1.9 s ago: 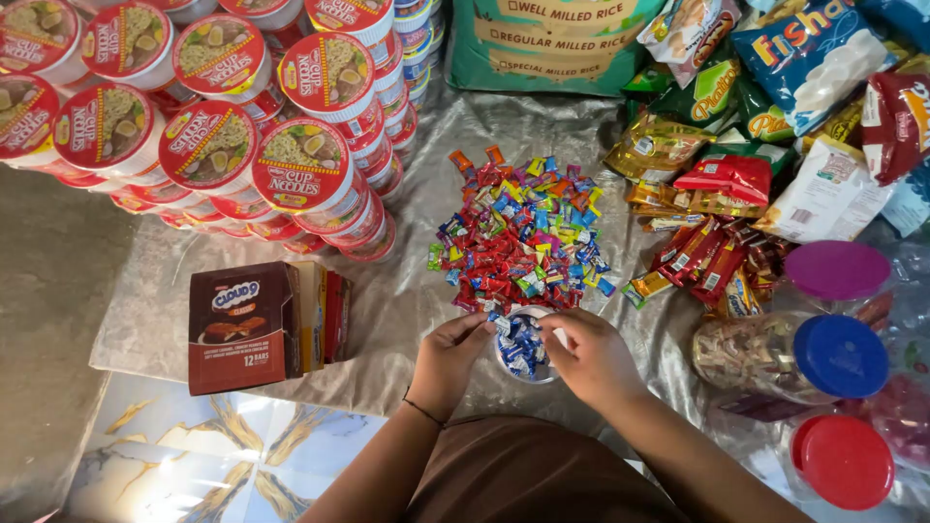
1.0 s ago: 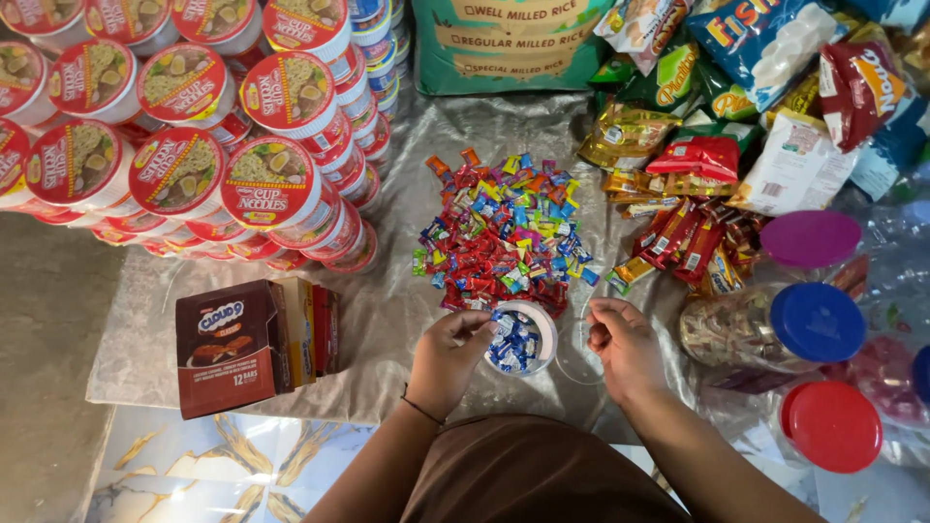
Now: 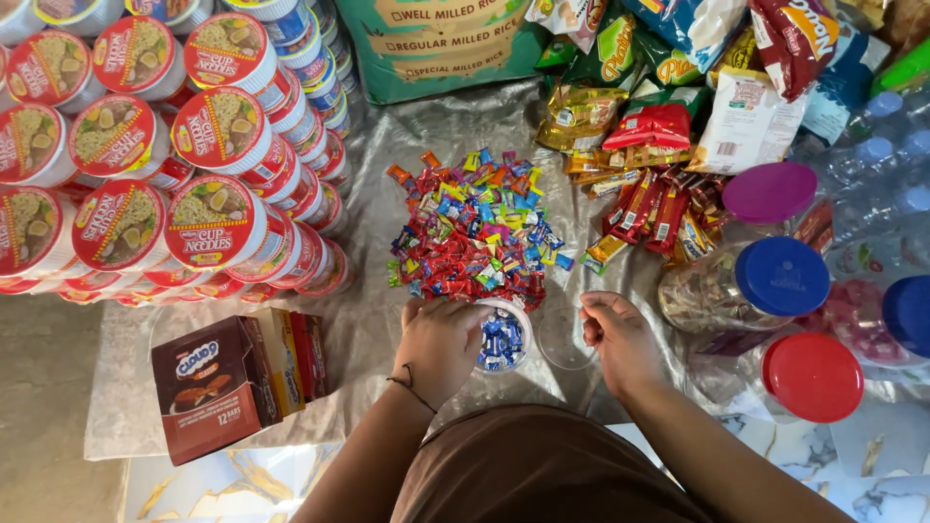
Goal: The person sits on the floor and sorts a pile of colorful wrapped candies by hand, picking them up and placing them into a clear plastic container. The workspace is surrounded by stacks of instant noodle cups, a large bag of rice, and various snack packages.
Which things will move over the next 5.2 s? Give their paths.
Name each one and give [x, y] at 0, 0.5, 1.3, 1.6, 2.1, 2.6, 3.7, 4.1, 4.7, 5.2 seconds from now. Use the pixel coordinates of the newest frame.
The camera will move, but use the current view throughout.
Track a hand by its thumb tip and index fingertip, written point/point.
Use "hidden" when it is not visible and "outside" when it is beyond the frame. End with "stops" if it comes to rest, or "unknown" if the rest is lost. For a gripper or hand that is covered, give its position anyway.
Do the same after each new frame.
blue and white wrapped candy: hidden hidden hidden hidden [518, 227] [482, 294] [448, 323] [458, 322] [459, 342] hidden
blue and white wrapped candy: hidden hidden [569, 242] [566, 231] [567, 225] [538, 282] [486, 324] hidden hidden hidden
left hand: [473, 331]/[488, 315] [543, 239]/[547, 236] [544, 229]/[538, 219] [552, 226]/[551, 221] [517, 240]/[512, 233] [475, 309]/[477, 303] [441, 340]/[445, 334] [451, 337]/[454, 330] [473, 339]/[470, 335] [480, 342]/[480, 337]
right hand: [593, 304]/[586, 300] [592, 255]/[586, 252] [562, 244]/[571, 237] [565, 237]/[567, 230] [587, 233]/[580, 232] [557, 289]/[553, 286] [498, 310]/[495, 301] [572, 260]/[563, 264] [594, 268]/[587, 272] [599, 278]/[594, 282]

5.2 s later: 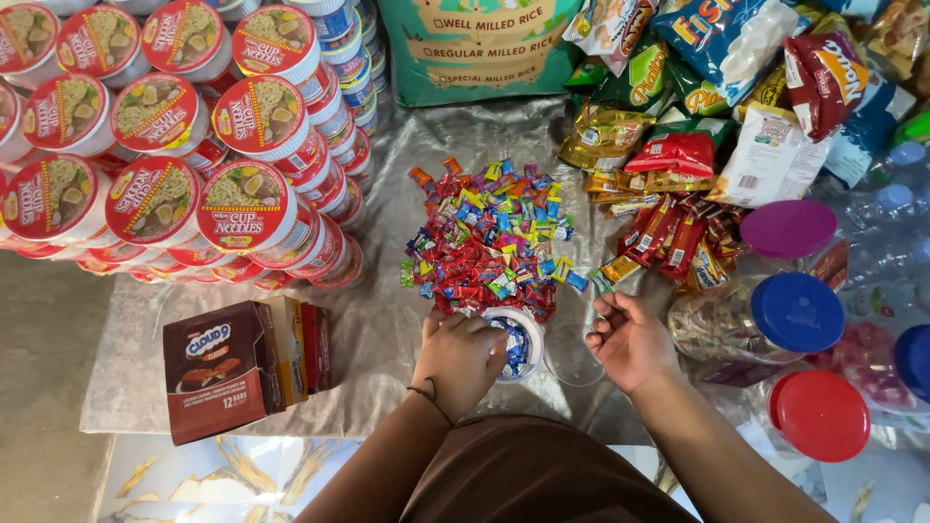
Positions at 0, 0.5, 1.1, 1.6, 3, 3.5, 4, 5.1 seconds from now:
blue and white wrapped candy: hidden hidden hidden hidden [512, 314] [504, 318] [491, 327] [501, 327]
blue and white wrapped candy: hidden hidden hidden hidden [553, 315] [546, 324] [510, 340] hidden
left hand: [501, 350]/[501, 345] [489, 304]/[495, 291] [502, 245]/[481, 239] [499, 250]/[482, 235] [513, 336]/[510, 328] [494, 329]/[496, 319] [481, 342]/[480, 323] [491, 341]/[490, 334]
right hand: [620, 296]/[615, 300] [607, 284]/[600, 288] [515, 217]/[512, 211] [500, 221]/[497, 211] [563, 319]/[561, 316] [553, 329]/[553, 337] [520, 352]/[519, 335] [599, 317]/[594, 311]

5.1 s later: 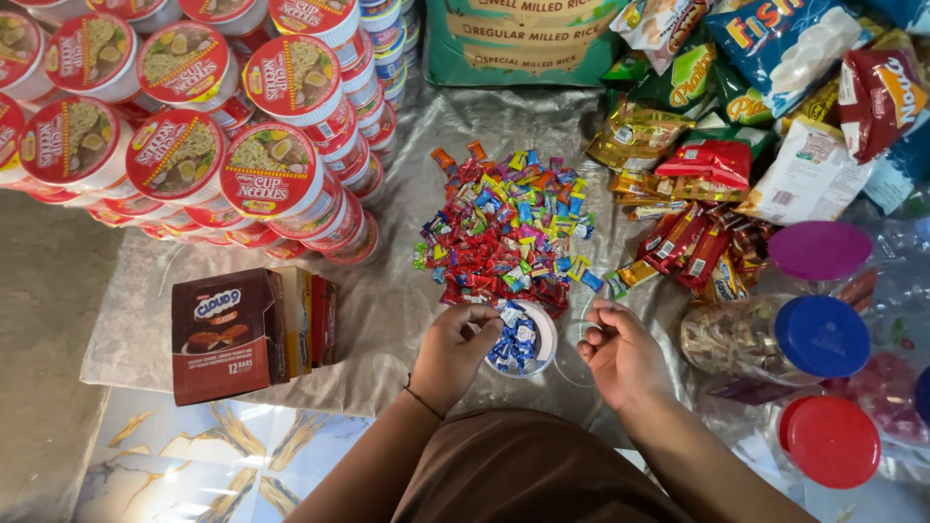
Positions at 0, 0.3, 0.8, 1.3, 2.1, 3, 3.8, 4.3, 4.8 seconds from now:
blue and white wrapped candy: [509, 314] [491, 334] [500, 324] hidden hidden hidden hidden hidden hidden
blue and white wrapped candy: hidden hidden hidden hidden [494, 214] [520, 282] [525, 304] [496, 304] [494, 306]
blue and white wrapped candy: hidden hidden hidden hidden [577, 237] [561, 287] [555, 301] [525, 314] hidden
left hand: [498, 327]/[497, 320] [510, 331]/[506, 323] [524, 322]/[513, 316] [488, 270]/[497, 259] [490, 222]/[491, 209] [517, 297]/[520, 273] [514, 320]/[513, 307] [487, 320]/[485, 311] [483, 323]/[484, 315]
right hand: [607, 313]/[602, 307] [613, 315]/[610, 308] [621, 311]/[615, 304] [614, 288]/[608, 281] [575, 242]/[580, 228] [573, 300]/[576, 296] [572, 314]/[572, 309] [539, 326]/[541, 317] [545, 313]/[540, 309]

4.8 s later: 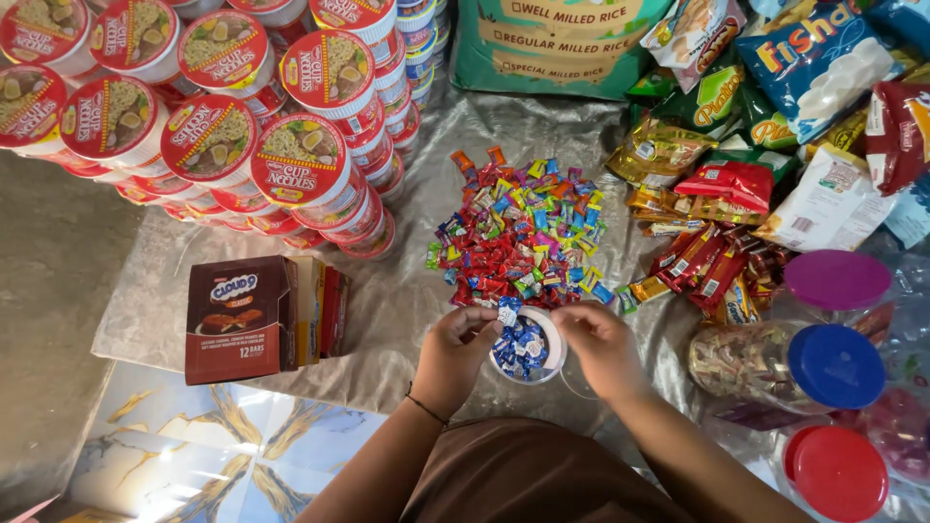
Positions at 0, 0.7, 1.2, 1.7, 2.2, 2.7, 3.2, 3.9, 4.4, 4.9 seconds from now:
blue and white wrapped candy: hidden hidden hidden hidden hidden hidden [476, 229] [513, 310] [521, 319] [536, 325]
blue and white wrapped candy: hidden hidden hidden hidden hidden hidden hidden hidden [585, 289] [581, 326]
left hand: [497, 327]/[497, 319] [514, 329]/[512, 319] [539, 348]/[537, 343] [532, 301]/[535, 302] [452, 231]/[451, 222] [452, 234]/[446, 226] [473, 230]/[471, 228] [504, 317]/[505, 309] [512, 325]/[513, 317] [529, 334]/[525, 327]
right hand: [559, 321]/[554, 316] [612, 312]/[607, 316] [631, 321]/[624, 326] [635, 322]/[630, 326] [546, 223]/[544, 226] [557, 212]/[557, 206] [590, 241]/[586, 236] [565, 300]/[569, 286] [587, 296]/[586, 298] [592, 334]/[589, 334]

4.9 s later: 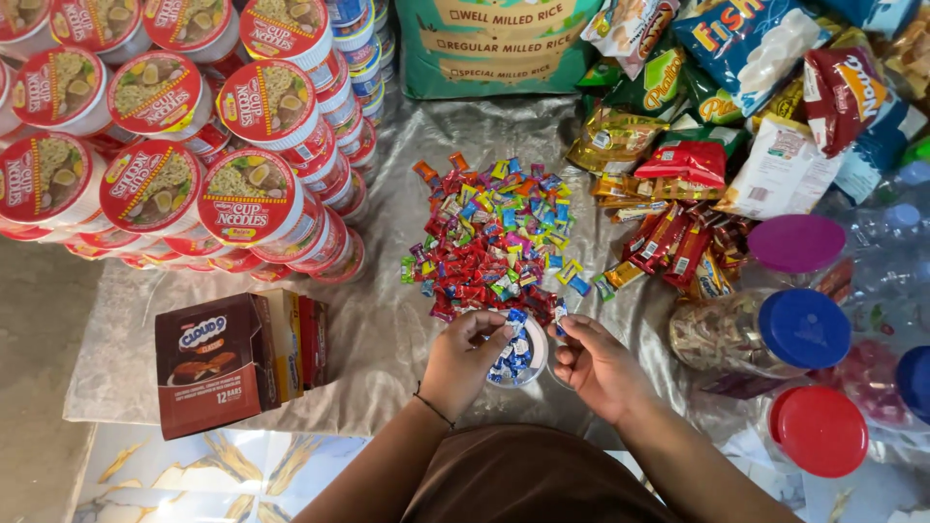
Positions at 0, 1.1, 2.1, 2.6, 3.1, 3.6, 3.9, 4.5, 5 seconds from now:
blue and white wrapped candy: [514, 321] [486, 325] [483, 352] hidden hidden hidden hidden hidden hidden
left hand: [508, 331]/[504, 325] [476, 334]/[476, 336] [511, 347]/[508, 341] [441, 310]/[448, 297] [450, 302]/[459, 278] [451, 300]/[454, 280] [466, 281]/[464, 270] [476, 304]/[478, 296] [469, 316]/[470, 302]
right hand: [571, 323]/[568, 324] [538, 332]/[537, 324] [593, 308]/[591, 309] [578, 318]/[570, 307] [520, 297]/[498, 291] [512, 284]/[508, 270] [514, 307]/[497, 300] [509, 322]/[504, 301] [546, 301]/[536, 298]

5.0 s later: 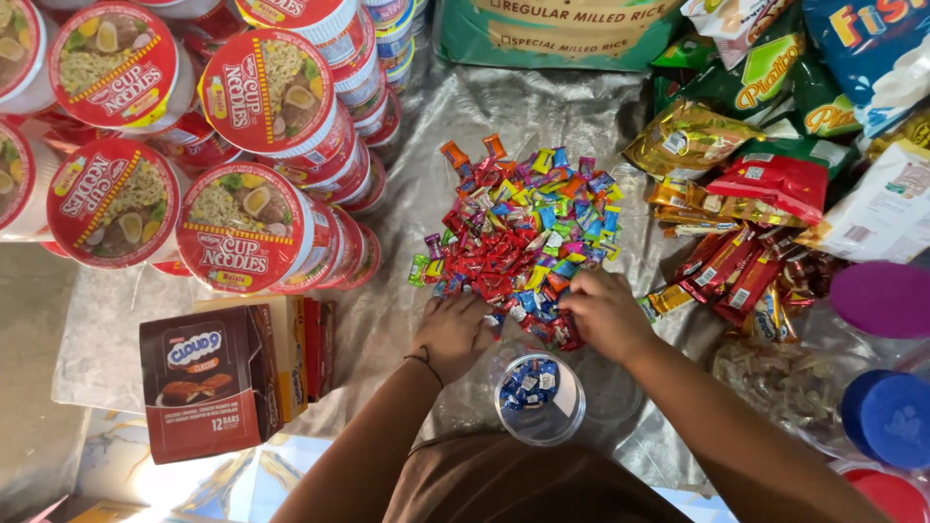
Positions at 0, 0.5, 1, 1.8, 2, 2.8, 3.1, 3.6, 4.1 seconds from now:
blue and white wrapped candy: [493, 320] [502, 306] [529, 356] [523, 376] [522, 377] [512, 376] [516, 388] [495, 418] hidden
blue and white wrapped candy: hidden [568, 302] [588, 344] [570, 382] [570, 383] [543, 390] hidden hidden hidden
left hand: [485, 326]/[487, 308] [499, 310]/[498, 303] [522, 369]/[524, 362] [514, 399]/[511, 372] [512, 399]/[510, 373] [504, 398]/[500, 373] [505, 399]/[502, 384] [514, 417]/[515, 409] [542, 434]/[544, 425]
right hand: [573, 314]/[563, 309] [556, 304]/[568, 296] [604, 360]/[599, 353] [584, 393]/[578, 384] [586, 394]/[581, 388] [567, 392]/[560, 385] [627, 366]/[617, 367] [623, 368]/[612, 367] [622, 361]/[611, 359]

